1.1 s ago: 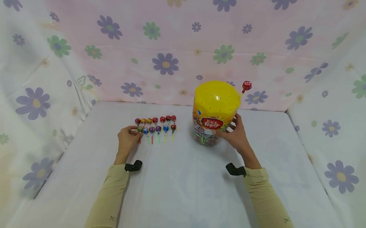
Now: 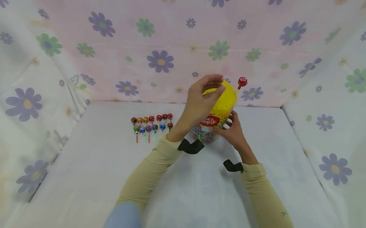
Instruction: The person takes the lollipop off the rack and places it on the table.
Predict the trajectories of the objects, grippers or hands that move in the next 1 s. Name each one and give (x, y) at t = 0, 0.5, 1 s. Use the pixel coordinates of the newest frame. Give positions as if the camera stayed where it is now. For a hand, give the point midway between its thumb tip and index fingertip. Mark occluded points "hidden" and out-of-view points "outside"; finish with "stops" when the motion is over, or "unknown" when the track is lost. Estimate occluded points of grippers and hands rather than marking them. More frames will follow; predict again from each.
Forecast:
red lollipop: (242, 82) (242, 82) (242, 71)
left hand: (218, 84) (239, 82) (239, 72)

